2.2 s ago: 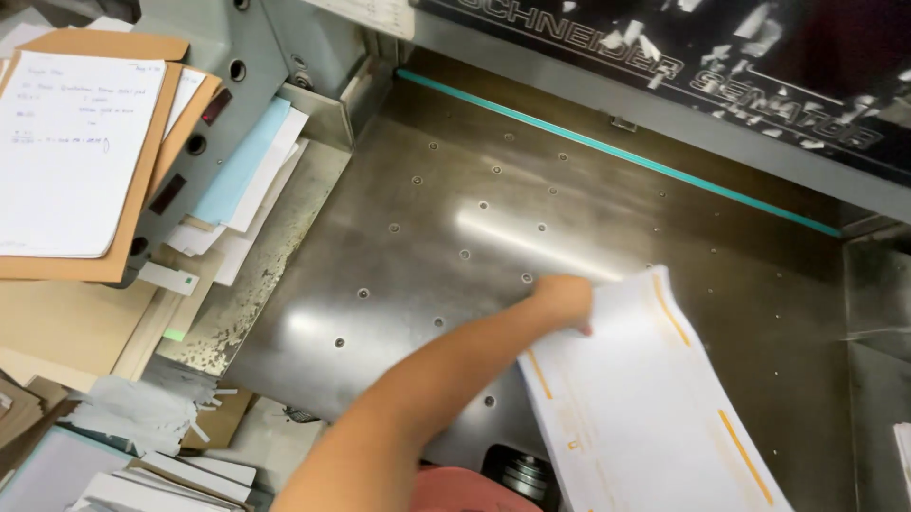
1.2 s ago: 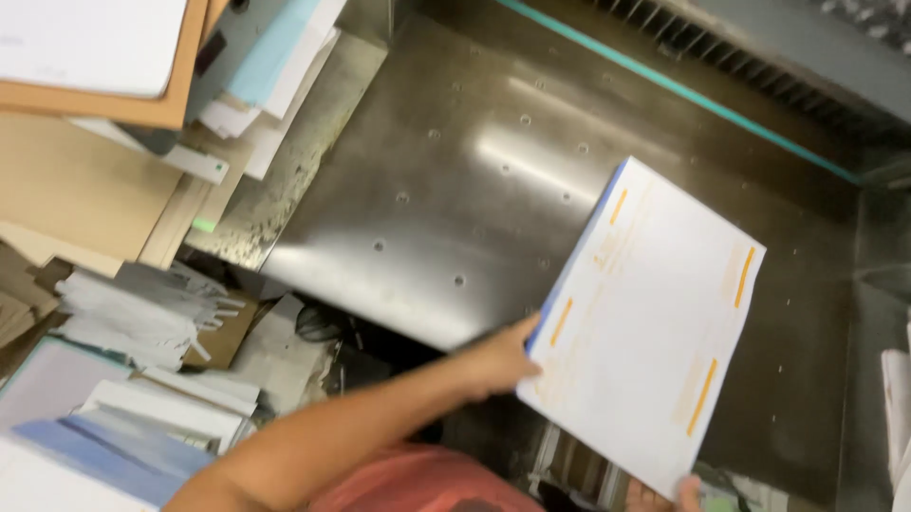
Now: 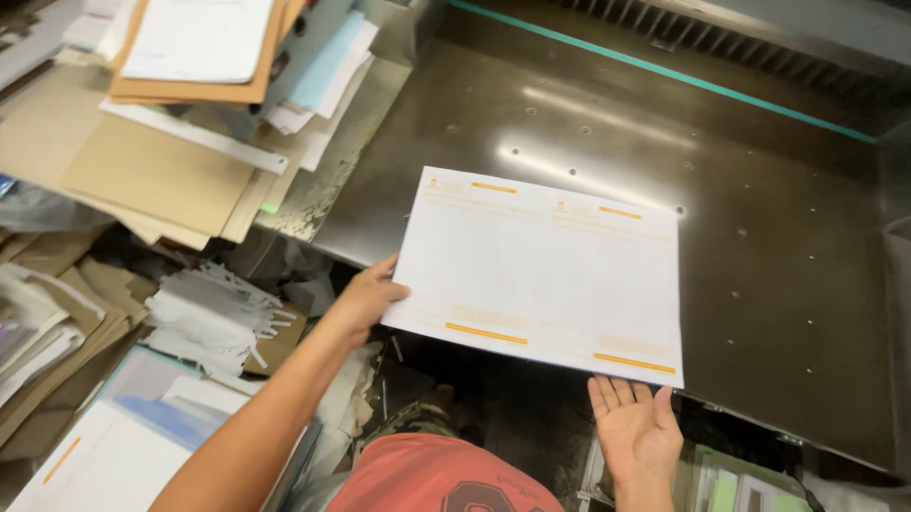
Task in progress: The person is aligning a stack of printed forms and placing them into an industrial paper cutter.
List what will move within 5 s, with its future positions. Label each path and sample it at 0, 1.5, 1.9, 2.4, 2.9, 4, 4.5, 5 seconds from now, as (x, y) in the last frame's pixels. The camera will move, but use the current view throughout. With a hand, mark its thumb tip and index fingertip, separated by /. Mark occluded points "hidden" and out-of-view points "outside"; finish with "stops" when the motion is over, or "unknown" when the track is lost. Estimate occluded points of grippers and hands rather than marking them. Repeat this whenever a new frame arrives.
stack of white forms with orange print: (541, 274) (602, 53) (568, 24) (572, 18) (572, 15) (566, 36) (597, 60) (601, 44)
left hand: (408, 294)/(408, 257) (399, 215)/(378, 196) (407, 212)/(389, 195) (403, 207)/(393, 193) (402, 205)/(394, 191) (442, 146)/(425, 128) outside (527, 1)/(524, 1)
right hand: (668, 383)/(623, 364) (680, 102)/(680, 107) (665, 50)/(653, 65) (654, 56)/(655, 71) (656, 57)/(659, 71) (641, 52)/(654, 70) (616, 55)/(648, 42) outside

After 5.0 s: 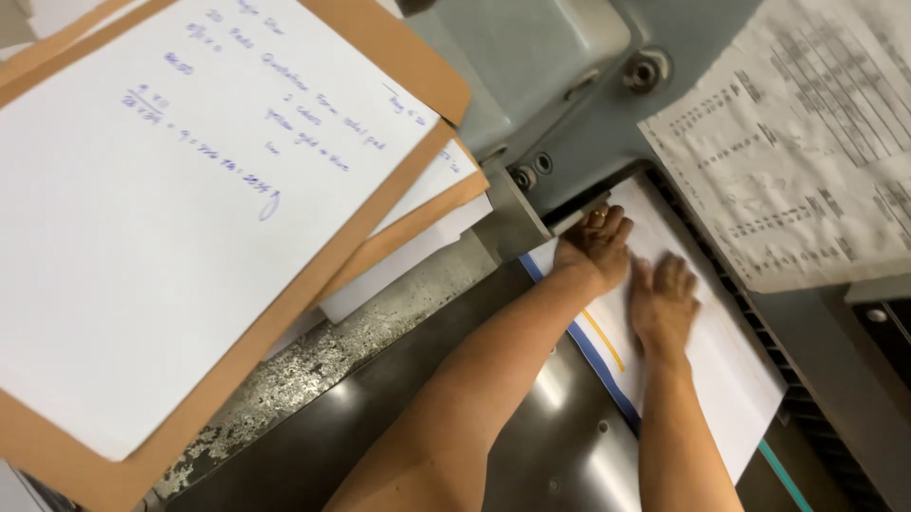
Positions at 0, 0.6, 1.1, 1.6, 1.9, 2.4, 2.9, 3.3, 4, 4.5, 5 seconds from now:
stack of white forms with orange print: (669, 327) (651, 259) (662, 232) stops
left hand: (618, 249)/(612, 242) (619, 201)/(597, 168) outside outside outside outside outside outside outside outside outside
right hand: (641, 257)/(672, 250) (718, 399)/(745, 390) (695, 335)/(703, 320) outside outside outside outside outside outside outside outside

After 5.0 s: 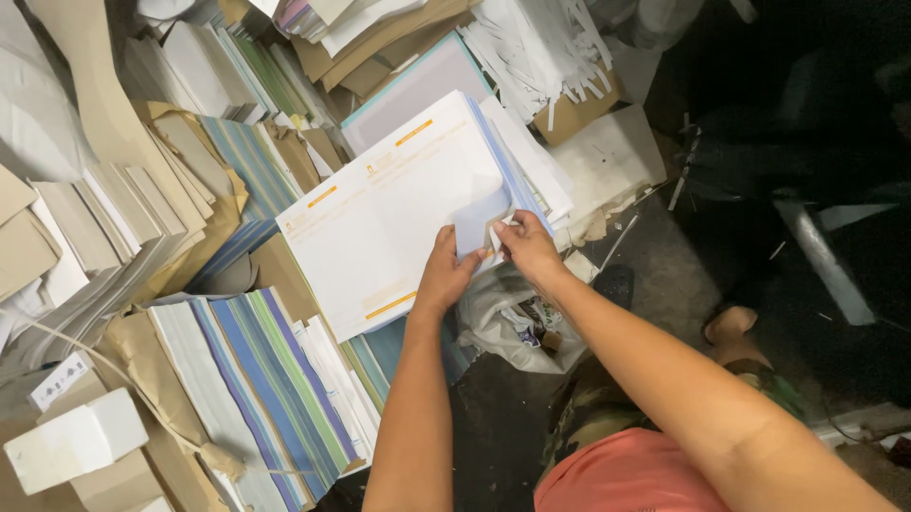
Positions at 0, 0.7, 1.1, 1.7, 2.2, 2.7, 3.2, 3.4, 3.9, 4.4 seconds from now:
stack of white forms with orange print: (391, 213) (292, 143) (300, 222) (864, 436) outside outside outside outside outside outside
left hand: (483, 253)/(473, 227) (440, 238)/(440, 227) (413, 258)/(427, 241) (553, 370)/(564, 343) (681, 372)/(678, 333) (802, 288)/(777, 272) outside outside outside (906, 204)/(866, 168)
right hand: (497, 222)/(499, 219) (442, 180)/(460, 162) (464, 212)/(481, 184) (836, 400)/(843, 347) outside outside outside outside outside outside

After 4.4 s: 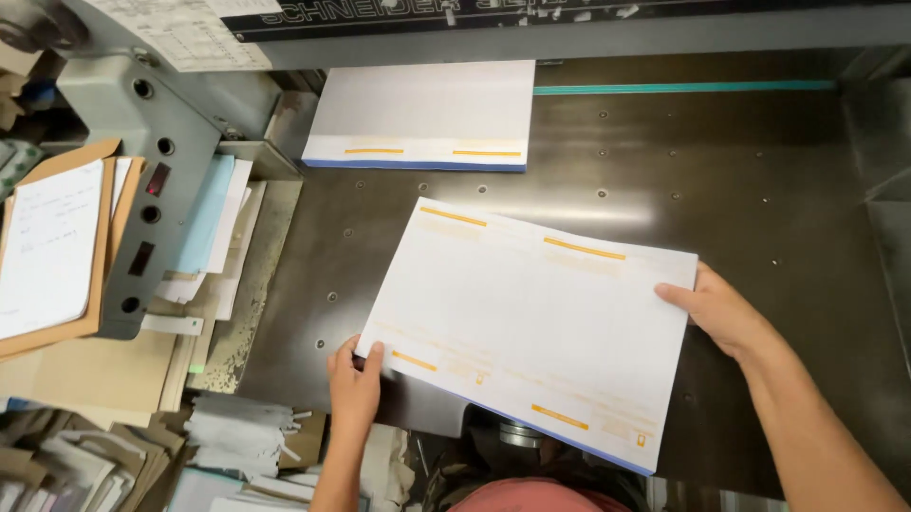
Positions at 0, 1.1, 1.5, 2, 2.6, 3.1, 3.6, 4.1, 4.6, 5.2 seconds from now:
stack of white forms with orange print: (530, 327) (560, 329) (553, 331) (550, 328) (553, 342) (560, 340) (549, 339) (568, 342) (547, 347) (545, 350)
left hand: (378, 349)/(360, 337) (408, 429)/(403, 425) (410, 432)/(401, 428) (405, 427)/(403, 422) (410, 415)/(403, 399) (414, 409)/(410, 394) (405, 406)/(406, 391) (427, 405)/(430, 373) (420, 359)/(426, 345) (427, 310)/(428, 306)
right hand: (659, 287)/(654, 266) (508, 162)/(530, 108) (505, 160)/(530, 105) (632, 157)/(662, 130) (655, 248)/(676, 243) (663, 245)/(692, 245) (658, 250)/(667, 247) (696, 254)/(689, 255) (680, 281)/(674, 264) (657, 282)/(669, 270)

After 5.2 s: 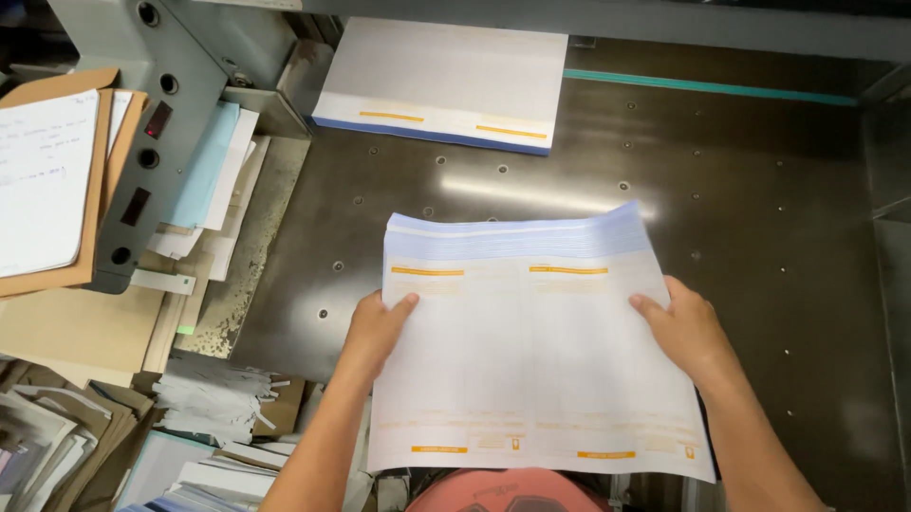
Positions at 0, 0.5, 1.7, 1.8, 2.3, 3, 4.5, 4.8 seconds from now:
stack of white forms with orange print: (530, 353) (600, 277) (574, 271) (578, 288) (575, 301) (547, 294) (564, 295) (593, 316)
left hand: (414, 300)/(414, 296) (366, 297)/(378, 271) (383, 282)/(381, 256) (377, 292)/(373, 261) (390, 303)/(362, 252) (349, 317)/(325, 276) (562, 409)/(569, 392) (602, 419)/(554, 407)
right hand: (643, 298)/(653, 287) (803, 329)/(801, 296) (771, 311)/(780, 281) (793, 319)/(799, 282) (785, 338)/(799, 301) (755, 315)/(764, 277) (671, 323)/(644, 319) (781, 251)/(702, 291)

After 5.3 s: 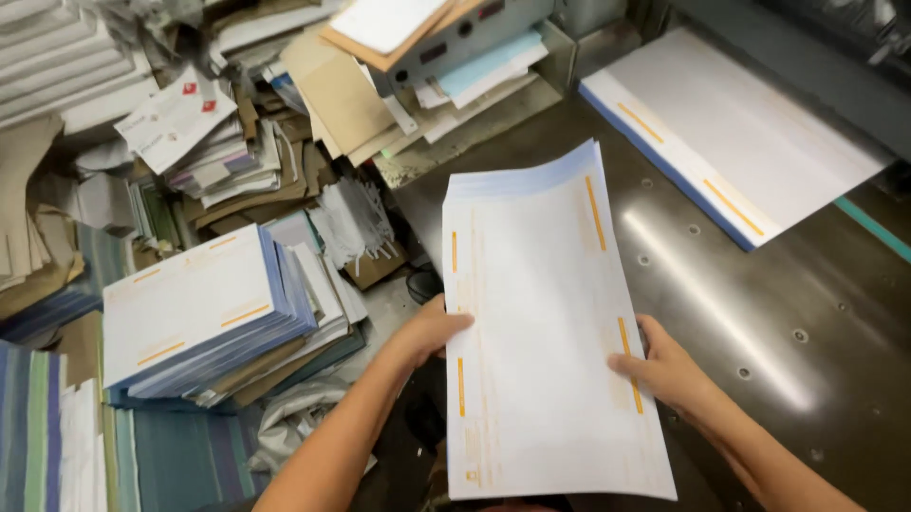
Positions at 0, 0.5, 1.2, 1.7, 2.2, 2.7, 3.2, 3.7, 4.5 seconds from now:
stack of white forms with orange print: (541, 330) (541, 341) (582, 250) (613, 303) (607, 304) (616, 315) (631, 339) (647, 327) (656, 321)
left hand: (467, 312)/(467, 312) (477, 292)/(478, 281) (458, 232)/(482, 228) (475, 276)/(474, 242) (482, 291)/(469, 237) (478, 284)/(481, 254) (494, 312)/(488, 265) (509, 319)/(501, 280) (510, 316)/(511, 290)
right hand: (612, 345)/(624, 312) (576, 278)/(593, 269) (701, 256)/(692, 231) (786, 278)/(769, 248) (765, 315)/(758, 266) (795, 315)/(763, 281) (816, 346)/(791, 301) (803, 352)/(796, 316) (796, 368)/(788, 331)

